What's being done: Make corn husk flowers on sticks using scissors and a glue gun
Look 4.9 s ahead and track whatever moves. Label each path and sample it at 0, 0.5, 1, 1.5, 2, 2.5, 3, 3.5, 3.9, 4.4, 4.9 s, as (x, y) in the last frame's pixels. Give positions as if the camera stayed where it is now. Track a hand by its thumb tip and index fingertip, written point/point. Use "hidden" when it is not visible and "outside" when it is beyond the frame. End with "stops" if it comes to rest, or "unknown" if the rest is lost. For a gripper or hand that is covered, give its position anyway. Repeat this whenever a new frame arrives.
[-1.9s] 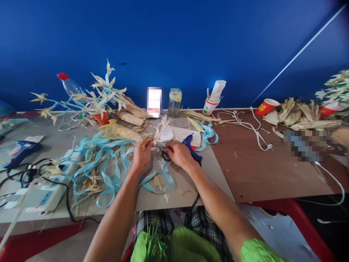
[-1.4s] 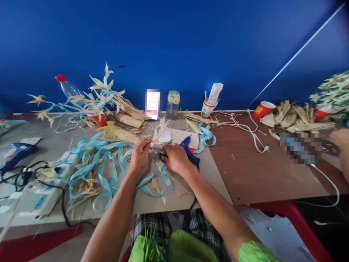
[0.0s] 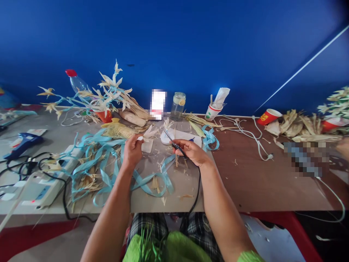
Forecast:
black-handled scissors: (174, 144) (175, 150) (174, 151) (183, 137) (178, 137) (181, 137) (182, 137) (178, 138) (178, 140) (175, 146) (174, 149)
small corn husk flower: (147, 135) (146, 137) (148, 139) (151, 140) (161, 146) (161, 144) (158, 146) (160, 146) (152, 138) (147, 137) (148, 137)
left hand: (142, 141)/(145, 137) (140, 141)/(145, 140) (143, 142)/(146, 142) (144, 143)/(147, 146) (156, 147)/(159, 148) (161, 146)/(161, 144) (160, 149)/(161, 147) (160, 149)/(160, 149) (150, 144)/(150, 141) (145, 141)/(145, 141) (146, 141)/(146, 144)
right hand: (176, 152)/(171, 143) (179, 158)/(172, 151) (179, 158)/(172, 151) (184, 144)/(177, 135) (173, 143)/(174, 136) (174, 139)/(178, 134) (175, 140)/(179, 132) (171, 142)/(176, 134) (175, 146)/(173, 139) (177, 154)/(172, 147) (176, 157)/(170, 149)

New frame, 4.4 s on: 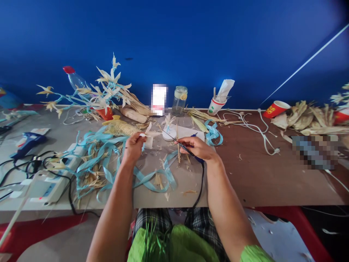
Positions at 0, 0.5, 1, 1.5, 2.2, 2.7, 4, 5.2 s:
black-handled scissors: (177, 142) (176, 146) (176, 146) (176, 146) (176, 147) (178, 143) (165, 153) (170, 158)
small corn husk flower: (148, 133) (150, 134) (152, 135) (152, 136) (153, 137) (151, 134) (152, 131) (161, 137)
left hand: (146, 138)/(147, 138) (147, 138)/(148, 140) (148, 140)/(149, 141) (149, 140)/(149, 143) (149, 142)/(148, 145) (146, 138)/(147, 142) (151, 135)/(152, 140) (161, 141)/(161, 139)
right hand: (180, 151)/(174, 143) (179, 153)/(172, 146) (178, 154)/(172, 147) (178, 155)/(173, 148) (179, 155)/(173, 148) (179, 150)/(175, 145) (169, 152)/(169, 151) (165, 134)/(165, 138)

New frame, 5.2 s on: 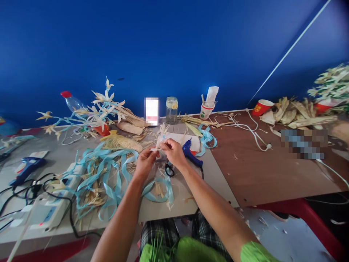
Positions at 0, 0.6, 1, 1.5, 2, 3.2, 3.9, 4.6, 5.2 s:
blue hot glue gun: (188, 150) (188, 150) (188, 150) (188, 150) (188, 150) (195, 141) (187, 144) (181, 152) (180, 152)
small corn husk flower: (158, 147) (160, 148) (161, 148) (161, 148) (155, 144) (152, 142) stops
left hand: (157, 151)/(158, 149) (158, 152)/(160, 149) (158, 152)/(161, 151) (158, 153)/(161, 152) (155, 150)/(156, 152) (149, 148)/(150, 146) (149, 147)/(151, 148) (153, 149)/(153, 147) (153, 149)/(154, 151)
right hand: (161, 144)/(161, 148) (162, 145)/(163, 150) (163, 144)/(169, 152) (163, 145)/(168, 152) (176, 137)/(174, 139) (196, 151)/(196, 144) (180, 148)/(178, 146) (171, 159)/(171, 157) (170, 157)/(170, 158)

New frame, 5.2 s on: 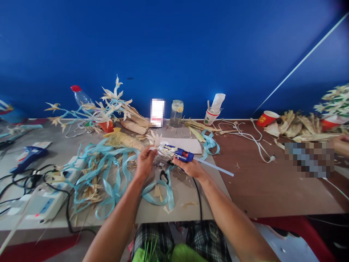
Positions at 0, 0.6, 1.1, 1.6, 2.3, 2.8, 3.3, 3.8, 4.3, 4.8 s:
blue hot glue gun: (183, 155) (182, 156) (182, 157) (182, 157) (181, 158) (182, 158) (189, 147) (186, 151) stops
small corn husk flower: (154, 142) (154, 141) (155, 141) (154, 141) (154, 141) (154, 141) (156, 142) (158, 148) (159, 150) (165, 152)
left hand: (156, 149)/(156, 152) (155, 148)/(155, 154) (156, 148)/(156, 153) (156, 148)/(155, 154) (155, 148)/(155, 154) (154, 148)/(154, 153) (155, 148)/(155, 153) (157, 150)/(158, 155) (162, 152)/(162, 157) (163, 154)/(165, 156)
right hand: (173, 159)/(172, 160) (171, 162)/(172, 163) (171, 161)/(172, 161) (171, 161)/(172, 161) (170, 162)/(172, 163) (171, 162)/(172, 163) (183, 152)/(187, 151) (185, 158)/(188, 152) (182, 150)/(178, 150) (170, 156)/(166, 155)

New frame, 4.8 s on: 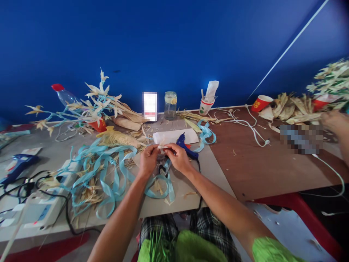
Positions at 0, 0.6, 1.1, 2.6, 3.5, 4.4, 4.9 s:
small corn husk flower: (161, 147) (161, 146) (162, 147) (169, 147) (167, 147) stops
left hand: (159, 149)/(161, 150) (158, 150)/(162, 146) (161, 149)/(163, 147) (169, 152)/(167, 148) (166, 150)/(164, 147) (164, 149)/(163, 152) (167, 152)/(168, 150)
right hand: (166, 150)/(162, 149) (163, 154)/(158, 150) (165, 152)/(162, 150) (169, 147)/(170, 149) (170, 148)/(171, 152) stops

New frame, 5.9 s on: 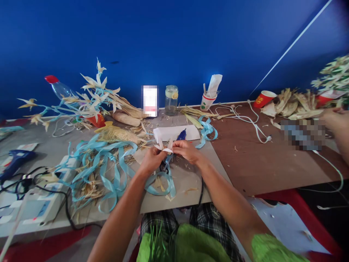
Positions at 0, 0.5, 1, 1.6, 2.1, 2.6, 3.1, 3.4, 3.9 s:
left hand: (169, 151)/(169, 154) (168, 151)/(170, 153) (163, 146)/(164, 151) (167, 147)/(164, 146) (171, 150)/(168, 146) (172, 149)/(170, 144) (171, 149)/(170, 146) (169, 148)/(169, 147) (161, 146)/(164, 145)
right hand: (170, 150)/(173, 153) (173, 142)/(171, 146) (175, 142)/(179, 145) (174, 142)/(179, 147) (174, 143)/(177, 147) (175, 140)/(179, 146) (173, 143)/(177, 146) (172, 142)/(176, 148) (174, 140)/(169, 144)

